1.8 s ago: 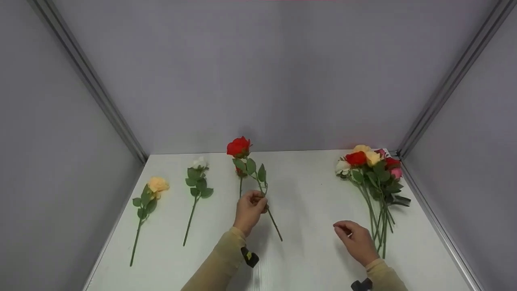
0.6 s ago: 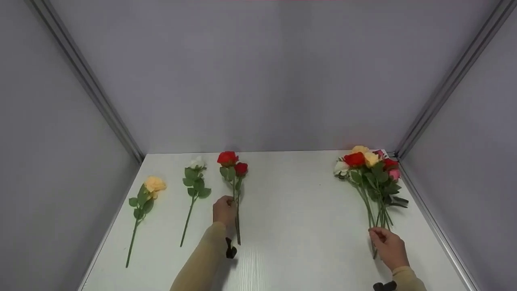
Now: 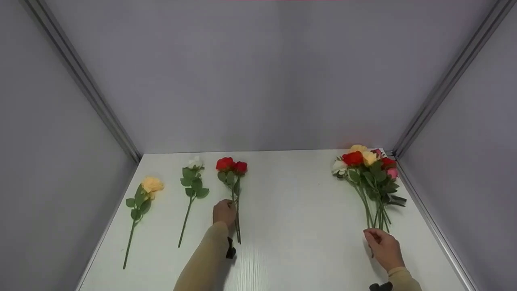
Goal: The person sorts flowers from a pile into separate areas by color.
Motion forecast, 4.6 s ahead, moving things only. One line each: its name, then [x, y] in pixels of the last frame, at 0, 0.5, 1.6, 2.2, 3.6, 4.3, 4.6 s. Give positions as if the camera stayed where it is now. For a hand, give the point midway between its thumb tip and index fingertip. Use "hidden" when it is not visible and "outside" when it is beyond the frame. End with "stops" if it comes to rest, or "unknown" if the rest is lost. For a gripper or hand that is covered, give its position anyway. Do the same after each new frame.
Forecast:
yellow rose with few leaves: [374, 185] [374, 185] [374, 185] [374, 185] [362, 179] [354, 183] [354, 193]
left hand: [232, 203] [236, 209] [236, 208] [236, 208] [298, 217] [311, 231] [305, 233]
right hand: [364, 231] [367, 231] [376, 225] [381, 222] [341, 209] [316, 221] [320, 216]

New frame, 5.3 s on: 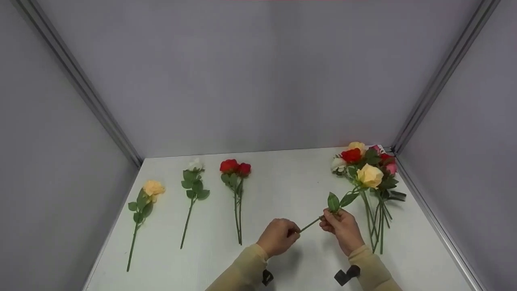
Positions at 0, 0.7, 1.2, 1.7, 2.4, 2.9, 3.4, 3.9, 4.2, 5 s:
yellow rose with few leaves: [344, 199] [325, 198] [267, 183] [204, 179] [154, 191] [150, 205] [156, 207] [156, 207] [154, 207] [148, 207]
left hand: [298, 235] [282, 234] [237, 227] [192, 227] [149, 234] [142, 250] [138, 254] stops
right hand: [323, 212] [323, 216] [349, 220] [374, 225] [377, 228] stops

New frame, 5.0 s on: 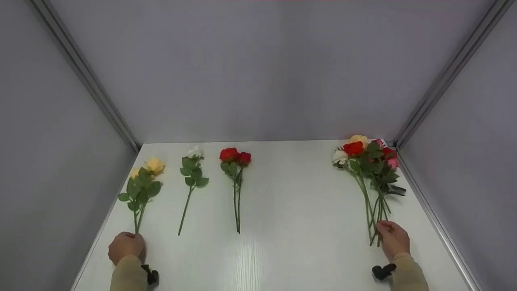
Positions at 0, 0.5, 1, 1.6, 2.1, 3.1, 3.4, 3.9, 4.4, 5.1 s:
pink rose with long dark stem: hidden [381, 180] [382, 181] [391, 177] [393, 171] [361, 175] [336, 175] [309, 179] [299, 188] [284, 179]
left hand: [132, 238] [136, 238] [137, 238] [138, 236] [138, 238] [243, 212] [283, 216] [310, 215] [312, 224] [293, 210]
right hand: [376, 223] [374, 224] [377, 225] [383, 226] [384, 225] [359, 222] [339, 226] [319, 236] [310, 241] [341, 233]

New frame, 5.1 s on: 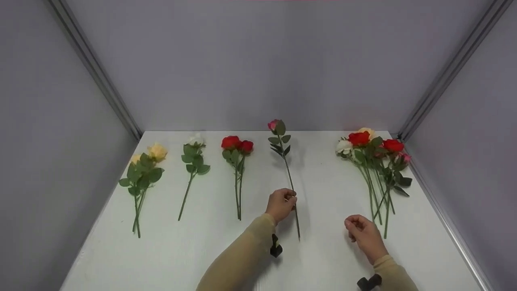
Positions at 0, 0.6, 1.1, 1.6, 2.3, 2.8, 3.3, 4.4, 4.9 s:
yellow rose with many leaves: [378, 162] [378, 162] [378, 162] [378, 162] [378, 162] [378, 162] [379, 163] [389, 148] [385, 143]
right hand: [344, 221] [399, 207] [392, 209] [388, 213] [395, 212] [394, 214] [388, 206] [402, 183] [386, 181]

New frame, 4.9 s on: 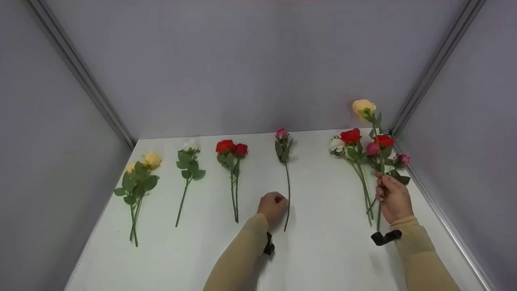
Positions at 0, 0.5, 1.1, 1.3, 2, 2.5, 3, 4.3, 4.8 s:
yellow rose with many leaves: [375, 139] [344, 136] [298, 139] [304, 138] [290, 144] [285, 146] [263, 146] [139, 164] [131, 185]
left hand: [285, 201] [294, 186] [303, 177] [303, 184] [297, 189] [291, 190] [263, 187] [132, 196] [124, 219]
right hand: [378, 176] [337, 193] [301, 206] [298, 210] [293, 215] [291, 215] [317, 207] [376, 201] [379, 204]

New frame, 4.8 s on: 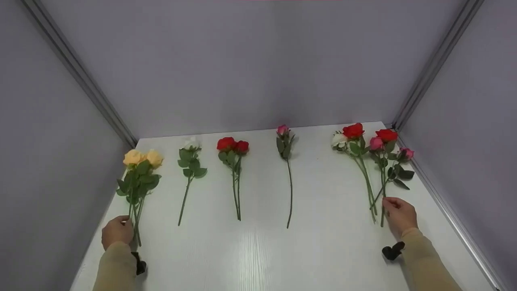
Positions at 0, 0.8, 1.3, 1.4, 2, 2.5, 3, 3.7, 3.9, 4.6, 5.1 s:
large red rose with light green stem: [363, 160] [363, 160] [363, 160] [363, 160] [363, 160] [364, 160] [365, 157] [327, 140] [309, 144] [252, 171] [251, 174]
left hand: [127, 219] [128, 218] [127, 220] [127, 220] [128, 221] [131, 212] [169, 198] [228, 198] [249, 201] [281, 202] [284, 204]
right hand: [383, 199] [378, 201] [370, 204] [370, 205] [372, 204] [373, 198] [366, 188] [338, 191] [328, 196] [296, 218] [292, 221]

